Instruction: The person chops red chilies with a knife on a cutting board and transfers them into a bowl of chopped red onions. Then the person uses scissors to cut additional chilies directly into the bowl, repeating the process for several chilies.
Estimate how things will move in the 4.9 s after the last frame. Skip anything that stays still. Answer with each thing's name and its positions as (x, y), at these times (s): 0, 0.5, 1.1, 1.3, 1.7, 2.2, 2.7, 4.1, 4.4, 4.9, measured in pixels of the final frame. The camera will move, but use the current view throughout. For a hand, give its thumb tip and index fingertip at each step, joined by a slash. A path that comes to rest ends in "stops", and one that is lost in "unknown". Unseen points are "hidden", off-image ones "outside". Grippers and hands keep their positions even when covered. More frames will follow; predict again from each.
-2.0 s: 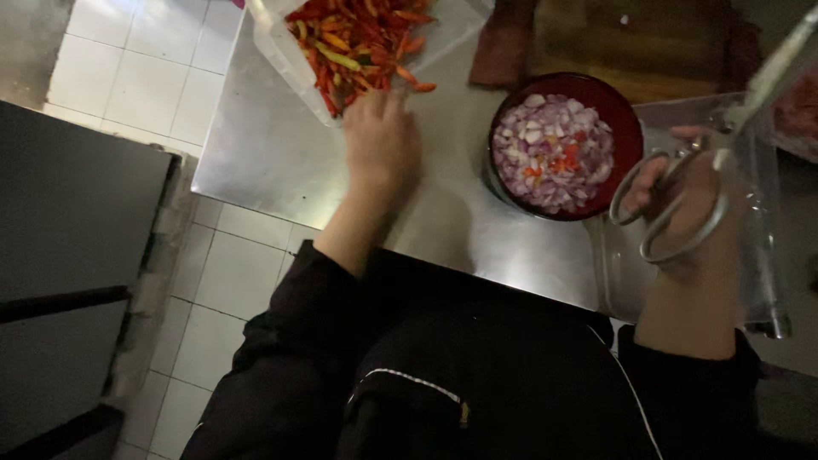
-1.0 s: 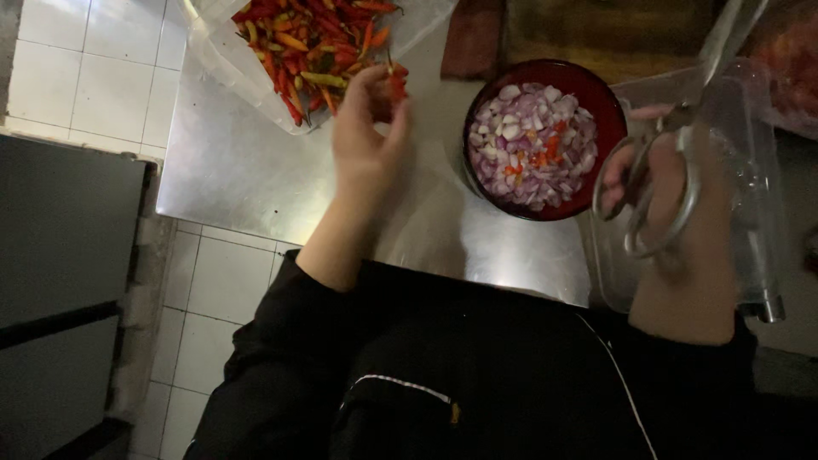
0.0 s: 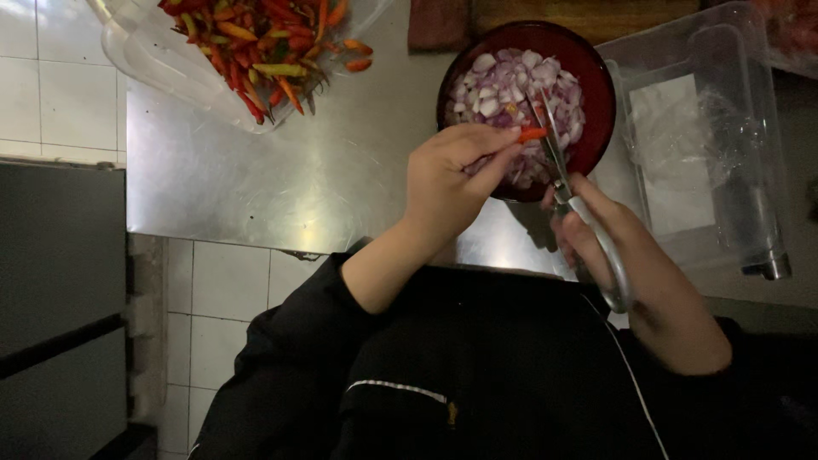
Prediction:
metal scissors: (565, 194) (565, 200) (561, 199) (562, 199) (559, 199) (558, 197) (555, 199) (543, 203) stops
right hand: (558, 210)/(546, 206) (556, 226)/(543, 203) (559, 231)/(540, 214) (560, 215)/(548, 225) (563, 227)/(540, 212) (555, 223)/(543, 216) (559, 241)/(535, 214) (548, 232)/(524, 216) (542, 222)/(526, 222) (539, 230)/(522, 216)

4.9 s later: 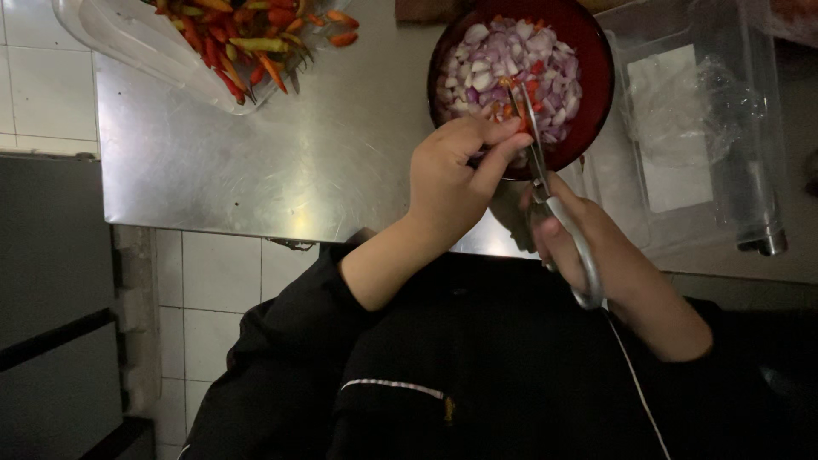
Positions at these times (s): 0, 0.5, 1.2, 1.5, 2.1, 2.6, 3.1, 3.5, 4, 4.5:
metal scissors: (541, 190) (541, 193) (540, 190) (544, 192) (543, 193) (543, 192) (748, 163) (710, 147) (612, 159) (547, 178)
left hand: (525, 140)/(514, 127) (518, 139)/(515, 126) (520, 138)/(509, 128) (514, 138)/(511, 125) (509, 136)/(508, 126) (507, 137)/(504, 129) (621, 151)/(641, 126) (528, 87)/(528, 27) (249, 50)/(254, 42) (444, 110)/(431, 87)
right hand: (537, 218)/(519, 203) (550, 241)/(516, 206) (538, 233)/(517, 205) (538, 211)/(524, 214) (543, 218)/(523, 214) (532, 225)/(528, 213) (796, 186)/(719, 157) (703, 191)/(661, 157) (612, 206)/(585, 172) (533, 208)/(527, 191)

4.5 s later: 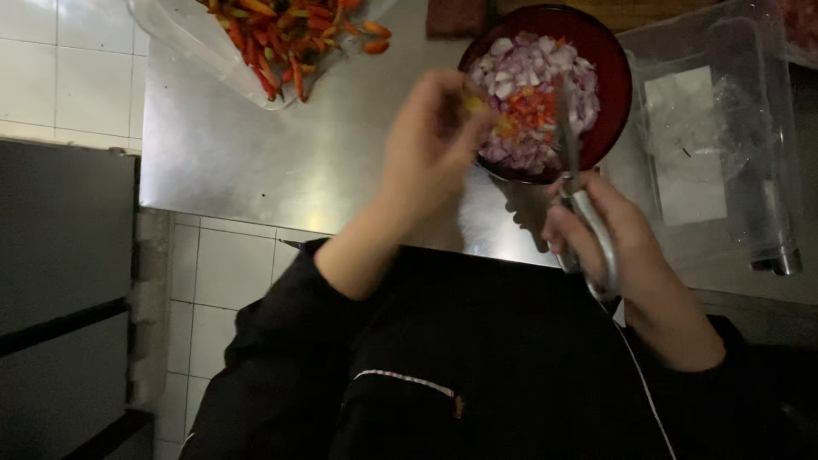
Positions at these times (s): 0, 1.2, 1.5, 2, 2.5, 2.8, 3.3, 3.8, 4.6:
metal scissors: (571, 187) (569, 206) (563, 204) (563, 206) (561, 206) (562, 204) (562, 208) (563, 206) (568, 200)
yellow-green chili pepper: (488, 115) (543, 146) (543, 147) (548, 143) (548, 144) (547, 147) (546, 148) (541, 146) (543, 137)
left hand: (477, 114)/(467, 91) (528, 151)/(521, 149) (529, 151)/(521, 151) (534, 150)/(527, 151) (539, 150)/(532, 150) (540, 155)/(534, 152) (532, 156)/(534, 148) (532, 155)/(535, 143) (530, 147)/(536, 135)
right hand: (556, 214)/(550, 198) (578, 240)/(547, 220) (568, 233)/(539, 217) (578, 246)/(539, 221) (576, 244)/(536, 220) (565, 221)/(543, 227) (556, 248)/(541, 218) (567, 233)/(541, 227) (559, 223)/(551, 221)

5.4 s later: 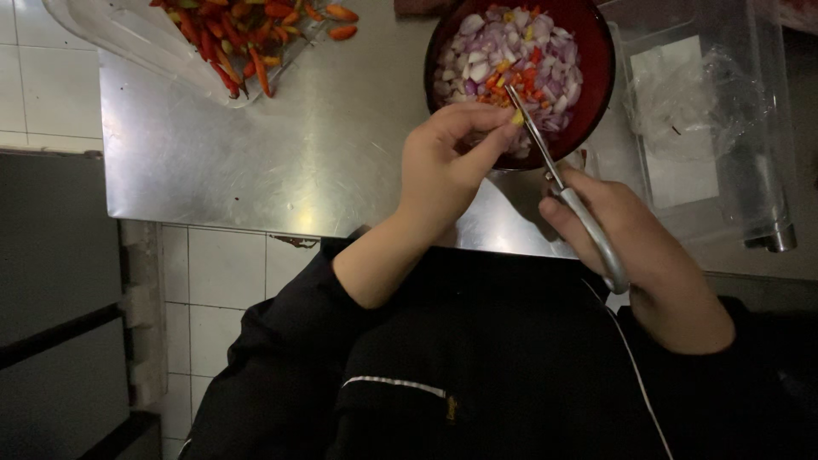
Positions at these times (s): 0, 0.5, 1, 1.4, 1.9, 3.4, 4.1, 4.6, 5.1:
metal scissors: (559, 183) (546, 180) (548, 180) (553, 184) (547, 187) (545, 187) (541, 190) stops
right hand: (540, 208)/(546, 206) (537, 217)/(529, 204) (528, 232)/(529, 196) (533, 215)/(539, 206) (524, 242)/(533, 202) (532, 234)/(523, 203) (538, 241)/(520, 206) (535, 213)/(523, 219) (532, 221)/(521, 214)

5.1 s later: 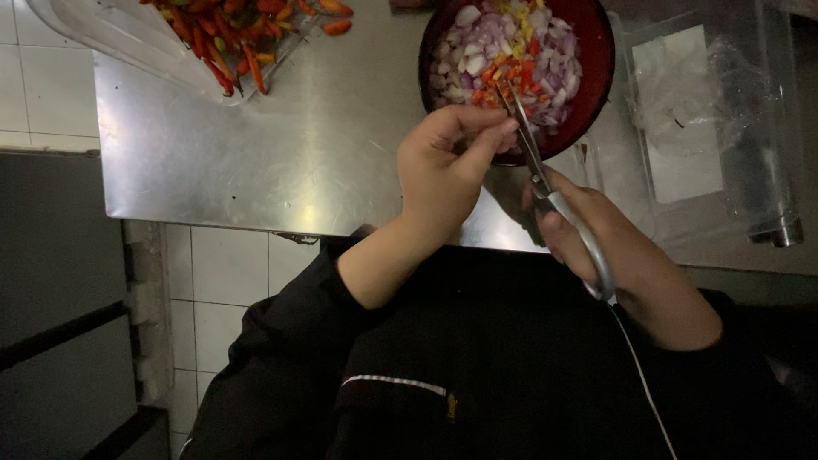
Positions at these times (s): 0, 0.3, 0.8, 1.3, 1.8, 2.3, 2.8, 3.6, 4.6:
metal scissors: (541, 185) (579, 163) (792, 143) (674, 124) (557, 176) (540, 189) stops
orange chili pepper: (336, 26) (336, 26) (336, 26) (326, 31) (486, 115) (524, 126) (523, 121) (520, 124) (516, 124)
left hand: (503, 129)/(503, 119) (510, 129)/(509, 114) (660, 119)/(704, 52) (329, 24)/(323, 19) (478, 127)/(473, 108) (518, 139)/(518, 126) (516, 135)/(514, 128) (512, 133)/(509, 123) (508, 131)/(505, 122)
right hand: (534, 217)/(523, 210) (583, 200)/(552, 180) outside/(742, 154) (696, 131)/(638, 135) (553, 217)/(534, 184) (557, 232)/(513, 201) (555, 239)/(511, 208) (538, 218)/(515, 215) (545, 236)/(513, 211)

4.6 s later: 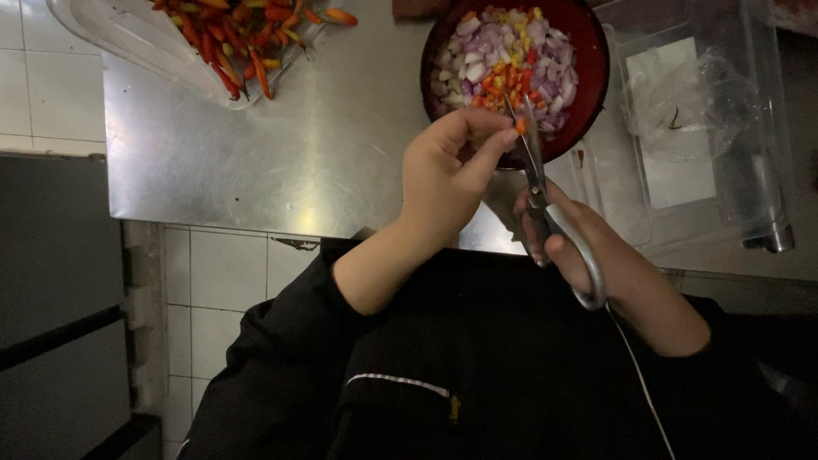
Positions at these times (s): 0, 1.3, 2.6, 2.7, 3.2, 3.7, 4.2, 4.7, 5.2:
metal scissors: (538, 197) (729, 163) (578, 169) (561, 169) (543, 181) stops
orange-red chili pepper: (340, 17) (340, 17) (377, 5) (448, 69) (522, 127) stops
left hand: (511, 135)/(508, 126) (602, 129)/(601, 113) (378, 30)/(382, 7) (437, 93)/(443, 68) (512, 140)/(518, 124) (513, 141)/(513, 128) (511, 141)/(516, 129) (513, 139)/(511, 126) (511, 143)/(518, 128)
right hand: (545, 238)/(514, 214) (736, 189)/(694, 158) (556, 211)/(545, 183) (542, 217)/(536, 183) (542, 218)/(517, 196) (550, 216)/(522, 199) (533, 200)/(525, 211) (539, 221)/(519, 198) (532, 203)/(527, 211)

